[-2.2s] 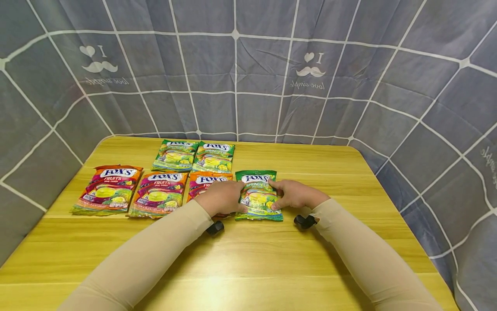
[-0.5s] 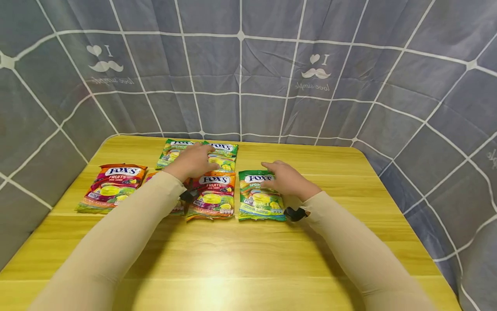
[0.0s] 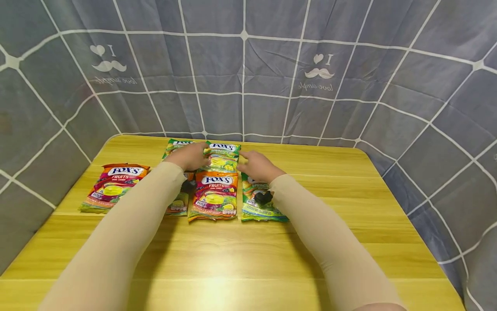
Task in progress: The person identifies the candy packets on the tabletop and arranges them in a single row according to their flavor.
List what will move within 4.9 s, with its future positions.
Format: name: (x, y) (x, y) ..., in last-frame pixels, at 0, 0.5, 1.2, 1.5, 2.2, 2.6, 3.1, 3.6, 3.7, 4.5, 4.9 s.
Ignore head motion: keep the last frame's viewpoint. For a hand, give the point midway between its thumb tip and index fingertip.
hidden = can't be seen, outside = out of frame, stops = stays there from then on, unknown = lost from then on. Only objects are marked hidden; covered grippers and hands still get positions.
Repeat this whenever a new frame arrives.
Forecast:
green Fox's candy packet: (222, 156) (222, 156) (222, 157) (222, 157) (225, 154) (225, 150) (231, 143) (246, 140) (252, 142) (294, 163) (309, 181)
left hand: (207, 154) (207, 157) (209, 159) (210, 158) (212, 155) (213, 149) (218, 140) (234, 138) (240, 139) (280, 160) (295, 177)
right hand: (234, 159) (229, 160) (228, 161) (228, 160) (230, 159) (232, 153) (238, 144) (254, 140) (260, 141) (302, 163) (315, 179)

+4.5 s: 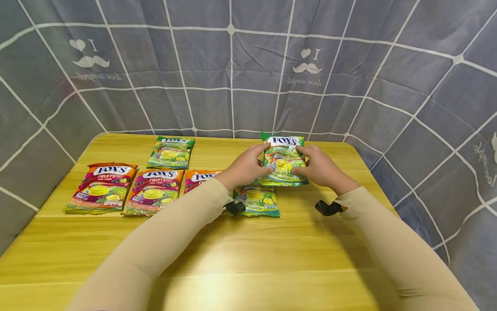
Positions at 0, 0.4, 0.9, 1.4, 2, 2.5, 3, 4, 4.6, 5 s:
green Fox's candy packet: (283, 159) (297, 176) (301, 190) stops
left hand: (270, 156) (285, 173) (289, 189) stops
right hand: (291, 158) (305, 174) (308, 188) stops

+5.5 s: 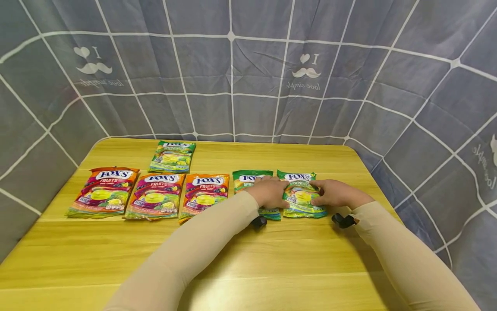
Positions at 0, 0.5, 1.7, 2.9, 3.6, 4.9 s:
left hand: (288, 194) (252, 168) (159, 155) (158, 159) (160, 156) (160, 153)
right hand: (308, 192) (285, 174) (200, 151) (179, 160) stops

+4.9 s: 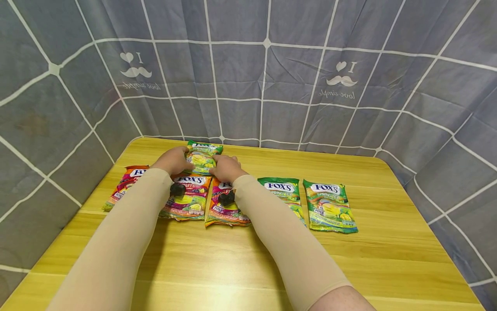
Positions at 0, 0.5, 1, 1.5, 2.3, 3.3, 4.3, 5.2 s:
green Fox's candy packet: (203, 159) (205, 157) (212, 148) (231, 141) (291, 144) (361, 174) (378, 205) (376, 206)
left hand: (188, 158) (191, 155) (199, 145) (218, 137) (282, 142) (347, 173) (367, 205) (366, 208)
right hand: (207, 162) (210, 159) (219, 151) (239, 142) (300, 143) (368, 167) (386, 200) (382, 208)

